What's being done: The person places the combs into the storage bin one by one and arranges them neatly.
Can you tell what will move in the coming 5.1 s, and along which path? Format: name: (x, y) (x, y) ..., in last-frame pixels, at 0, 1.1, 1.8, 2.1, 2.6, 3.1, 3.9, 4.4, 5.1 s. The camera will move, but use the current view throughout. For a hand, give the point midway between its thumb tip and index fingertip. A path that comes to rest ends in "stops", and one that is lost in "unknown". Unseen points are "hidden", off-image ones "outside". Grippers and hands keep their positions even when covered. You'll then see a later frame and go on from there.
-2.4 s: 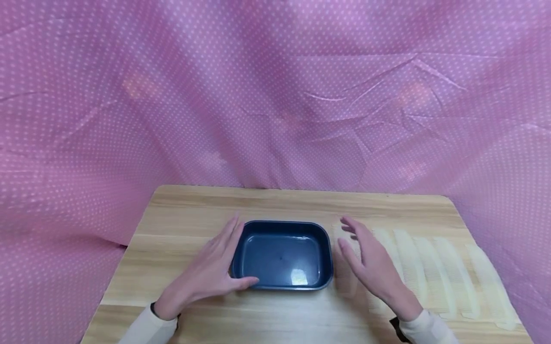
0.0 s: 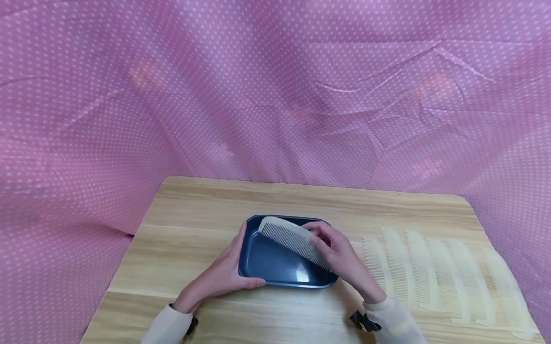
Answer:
translucent cream plastic comb: (295, 242) (286, 269) stops
right hand: (302, 233) (286, 256) (285, 260) (285, 259) (297, 252) (326, 245) (356, 253) (366, 261) (367, 254)

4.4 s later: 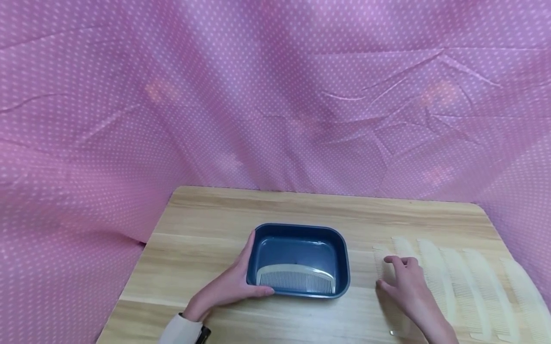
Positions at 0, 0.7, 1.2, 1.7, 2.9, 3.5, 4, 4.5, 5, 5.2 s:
translucent cream plastic comb: (387, 275) (385, 271) (381, 266) (374, 268) (340, 250) (306, 257) (295, 266) (295, 277) stops
right hand: (376, 269) (378, 263) (376, 260) (376, 253) (343, 238) (310, 244) (296, 252) (293, 262) (290, 267) (289, 268)

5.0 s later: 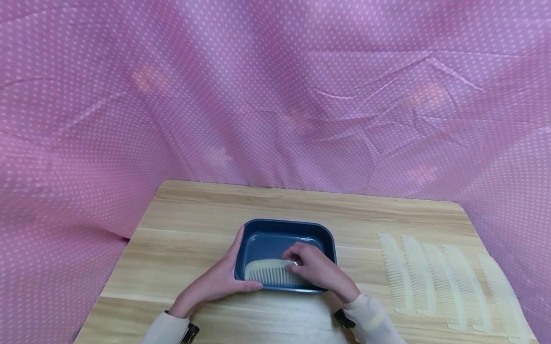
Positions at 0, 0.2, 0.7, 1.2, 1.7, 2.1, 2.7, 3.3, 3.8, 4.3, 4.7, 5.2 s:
translucent cream plastic comb: (397, 272) (397, 272) (397, 272) (397, 272) (397, 272) (397, 272) (397, 272) (396, 273) (393, 272) (393, 270) (390, 271) (383, 263)
right hand: (279, 264) (278, 264) (284, 248) (312, 238) (350, 234) (368, 242) (385, 256) (390, 264) (390, 265) (391, 261) (388, 259) (383, 253)

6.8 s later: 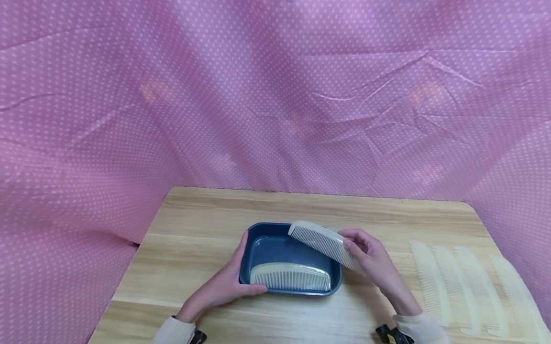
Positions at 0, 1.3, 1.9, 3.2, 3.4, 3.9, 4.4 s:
translucent cream plastic comb: (327, 244) (289, 275) stops
right hand: (337, 238) (294, 262) (293, 266) (297, 254) (306, 249) (340, 244) (366, 250)

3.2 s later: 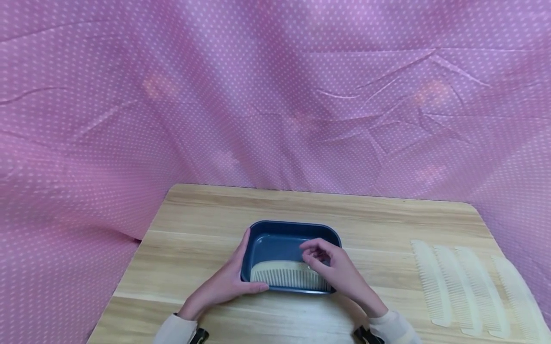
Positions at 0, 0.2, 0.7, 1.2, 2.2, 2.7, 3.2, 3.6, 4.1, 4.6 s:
translucent cream plastic comb: (433, 281) (433, 281) (433, 281) (433, 281) (433, 281) (428, 275) (429, 275) (426, 275) (420, 272) (414, 275)
right hand: (299, 252) (309, 248) (342, 243) (368, 249) (411, 263) (419, 269) (425, 269) (420, 270) (419, 264) (411, 260)

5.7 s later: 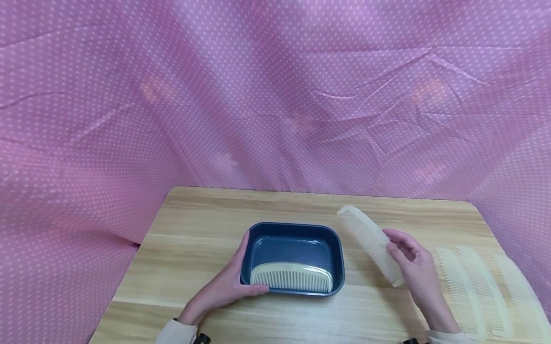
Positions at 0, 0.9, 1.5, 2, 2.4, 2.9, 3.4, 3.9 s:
translucent cream plastic comb: (372, 244) (322, 250) (296, 262) (291, 272) (290, 276) stops
right hand: (380, 237) (334, 243) (306, 251) (295, 259) (293, 264) (291, 266) (293, 261) (323, 250)

